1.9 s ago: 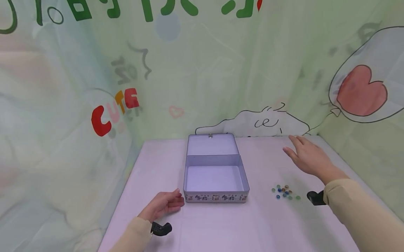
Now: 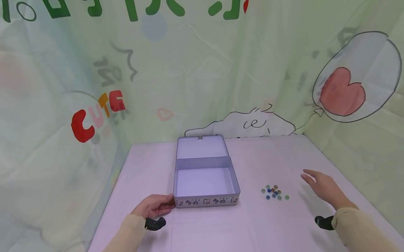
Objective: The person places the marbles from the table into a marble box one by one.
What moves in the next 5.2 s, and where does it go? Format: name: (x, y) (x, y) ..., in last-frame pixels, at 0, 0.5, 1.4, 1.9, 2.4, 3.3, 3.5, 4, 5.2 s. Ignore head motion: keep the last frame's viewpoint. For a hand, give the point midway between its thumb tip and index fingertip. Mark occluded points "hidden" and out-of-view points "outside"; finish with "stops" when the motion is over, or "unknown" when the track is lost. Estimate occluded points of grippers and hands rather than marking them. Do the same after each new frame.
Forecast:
green glass marble: (287, 197) (287, 197) (290, 198) (305, 198) (247, 177) (195, 201) stops
right hand: (310, 173) (296, 192) (297, 199) (311, 196) (258, 174) (229, 164) (240, 163) (288, 176) (287, 179)

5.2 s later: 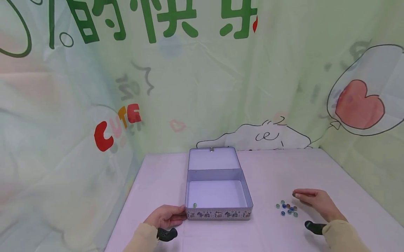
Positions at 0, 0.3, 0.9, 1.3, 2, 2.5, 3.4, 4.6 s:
amber glass marble: (294, 195) (290, 191) (229, 177) (220, 196) stops
brownish glass marble: (295, 208) (295, 208) (295, 208) (295, 208) (295, 208) (295, 207) (306, 205) (221, 180)
right hand: (302, 193) (299, 188) (241, 173) (240, 174) (297, 194) (305, 206) (315, 203) (231, 179)

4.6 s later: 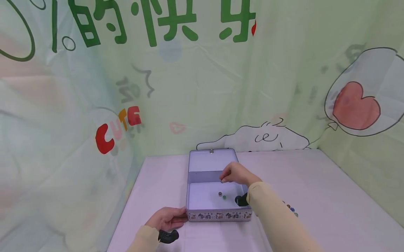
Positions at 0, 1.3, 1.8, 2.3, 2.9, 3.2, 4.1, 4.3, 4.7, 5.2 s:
brownish glass marble: (222, 181) (226, 195) stops
blue glass marble: (292, 209) (292, 209) (292, 209) (291, 208) (293, 199) (280, 190) (208, 195) stops
right hand: (231, 180) (295, 187) (303, 205) (299, 207) (301, 198) (288, 189) (243, 181) (244, 181) (282, 185) (309, 204)

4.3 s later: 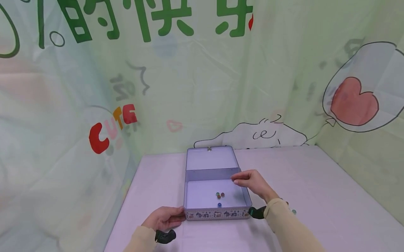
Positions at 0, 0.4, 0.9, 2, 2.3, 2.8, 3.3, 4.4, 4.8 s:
pale green glass marble: (294, 211) (294, 211) (294, 211) (294, 207) (298, 199) (253, 182) (231, 180) (231, 197) (231, 197)
right hand: (242, 179) (281, 183) (307, 201) (303, 205) (306, 198) (262, 181) (241, 180) (279, 184) (293, 191)

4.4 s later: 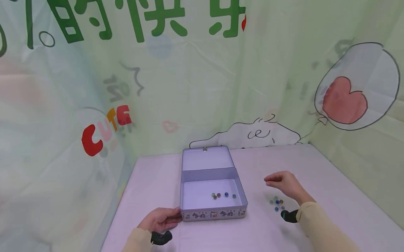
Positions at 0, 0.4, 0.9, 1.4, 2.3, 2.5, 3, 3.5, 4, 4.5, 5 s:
amber glass marble: (281, 202) (281, 202) (281, 200) (282, 195) (243, 182) (226, 182) (207, 201) stops
right hand: (274, 183) (288, 189) (289, 200) (290, 194) (252, 177) (238, 176) (236, 177) (244, 177) (287, 184) (285, 193) (283, 196)

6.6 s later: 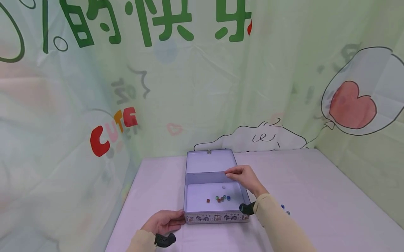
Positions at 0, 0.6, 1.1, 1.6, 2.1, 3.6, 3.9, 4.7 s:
dark blue glass marble: (283, 206) (283, 206) (283, 206) (283, 206) (282, 207) (232, 180) (230, 180) (234, 202)
right hand: (235, 173) (240, 173) (282, 181) (292, 198) (291, 205) (241, 178) (239, 177) (244, 178)

